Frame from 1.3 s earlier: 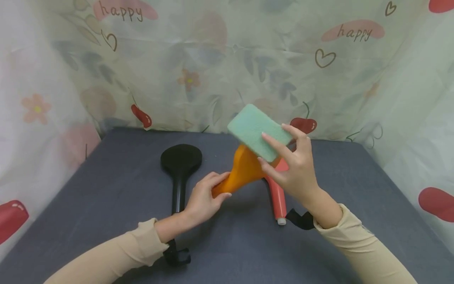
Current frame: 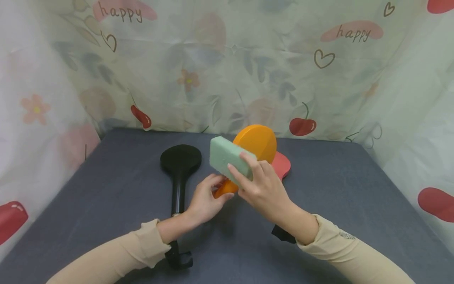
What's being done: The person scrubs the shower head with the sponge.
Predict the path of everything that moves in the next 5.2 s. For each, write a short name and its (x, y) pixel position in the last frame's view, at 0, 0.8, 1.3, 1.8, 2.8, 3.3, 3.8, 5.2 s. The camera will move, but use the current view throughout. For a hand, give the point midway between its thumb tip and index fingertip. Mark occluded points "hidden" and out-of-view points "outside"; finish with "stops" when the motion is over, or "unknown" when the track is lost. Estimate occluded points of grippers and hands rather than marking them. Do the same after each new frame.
orange shower head: (253, 147) (248, 141) (233, 163) (232, 159) (233, 179) (233, 181) (237, 187) (241, 173)
green sponge: (231, 159) (234, 158) (252, 150) (265, 146) (244, 161) (244, 162) (238, 165) (262, 138)
left hand: (233, 185) (234, 181) (231, 177) (232, 176) (239, 185) (240, 189) stops
right hand: (235, 173) (242, 170) (258, 165) (269, 161) (253, 175) (253, 176) (246, 178) (264, 151)

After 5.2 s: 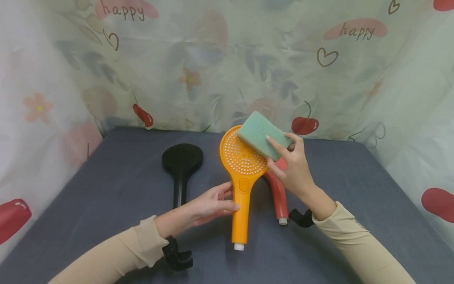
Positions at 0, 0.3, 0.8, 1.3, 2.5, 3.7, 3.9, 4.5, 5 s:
orange shower head: (243, 172) (242, 173) (241, 171) (240, 179) (233, 164) (229, 159) (227, 158) (225, 155) (224, 154)
green sponge: (264, 136) (247, 151) (260, 141) (245, 160) (259, 155) (257, 162) (255, 165) (251, 170) (250, 170)
left hand: (241, 192) (240, 190) (239, 190) (238, 188) (234, 183) (233, 176) (232, 173) (228, 170) (222, 157)
right hand: (266, 150) (253, 164) (264, 154) (254, 170) (264, 168) (263, 174) (261, 177) (261, 182) (259, 181)

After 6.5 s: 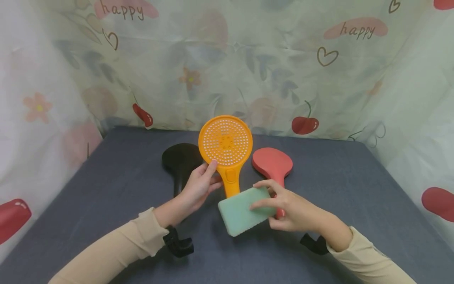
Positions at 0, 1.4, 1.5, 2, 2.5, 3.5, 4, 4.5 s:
green sponge: (246, 211) (248, 216) (249, 210) (252, 185) (249, 209) (248, 207) (250, 194) (246, 216)
left hand: (220, 159) (215, 159) (216, 159) (217, 159) (215, 159) (228, 165) (230, 168) (226, 165)
right hand: (261, 209) (262, 216) (262, 211) (262, 195) (262, 209) (262, 209) (263, 198) (261, 214)

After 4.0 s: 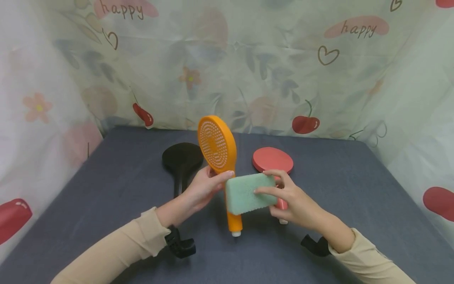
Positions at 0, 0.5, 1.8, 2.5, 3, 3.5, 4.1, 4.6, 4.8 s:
orange shower head: (223, 159) (226, 160) (233, 160) (233, 157) (228, 161) (228, 159) (228, 161) (228, 154) (227, 156)
green sponge: (250, 193) (246, 216) (245, 212) (250, 184) (245, 215) (253, 175) (244, 210) (248, 177) (246, 188)
left hand: (231, 168) (226, 164) (229, 165) (229, 166) (223, 163) (225, 164) (223, 163) (223, 162) (222, 159)
right hand: (263, 198) (261, 214) (260, 213) (262, 195) (259, 214) (262, 189) (259, 210) (258, 189) (258, 198)

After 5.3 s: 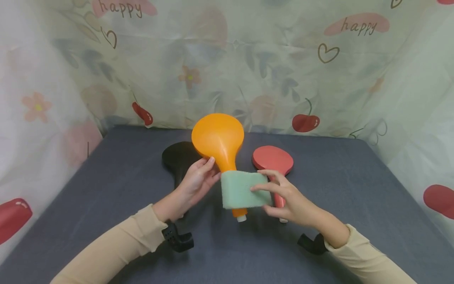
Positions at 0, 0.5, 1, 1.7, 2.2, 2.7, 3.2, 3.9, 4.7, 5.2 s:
orange shower head: (223, 153) (225, 155) (222, 148) (218, 148) (209, 146) (204, 149) (202, 147) (212, 153) (230, 163) (231, 167)
green sponge: (245, 190) (249, 168) (248, 182) (248, 176) (245, 183) (239, 202) (257, 173) (274, 156) (285, 153) (290, 151)
left hand: (219, 155) (222, 155) (217, 150) (215, 149) (206, 146) (201, 147) (198, 145) (211, 152) (229, 160) (228, 164)
right hand: (257, 197) (256, 180) (255, 193) (253, 188) (254, 196) (253, 207) (262, 189) (275, 169) (287, 164) (291, 163)

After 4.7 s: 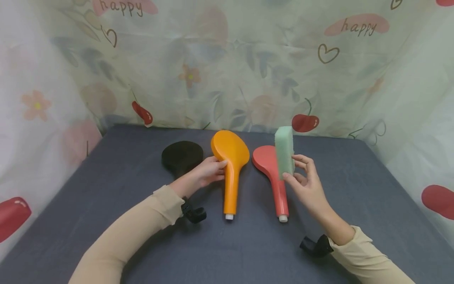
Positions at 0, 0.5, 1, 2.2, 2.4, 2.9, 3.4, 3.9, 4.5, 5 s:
green sponge: (284, 152) (290, 151) (291, 151) (297, 150) (298, 149) (301, 147) (289, 147) (259, 155) (268, 132) (241, 155)
coral red shower head: (274, 173) (274, 173) (274, 173) (276, 172) (278, 173) (271, 167) (250, 170) (240, 163) (240, 148) (238, 125)
left hand: (228, 160) (227, 163) (220, 161) (276, 182) (279, 184) (264, 181) (241, 187) (237, 181) (234, 175) (234, 174)
right hand: (286, 163) (291, 162) (293, 162) (297, 161) (299, 160) (300, 158) (291, 160) (267, 168) (272, 148) (252, 166)

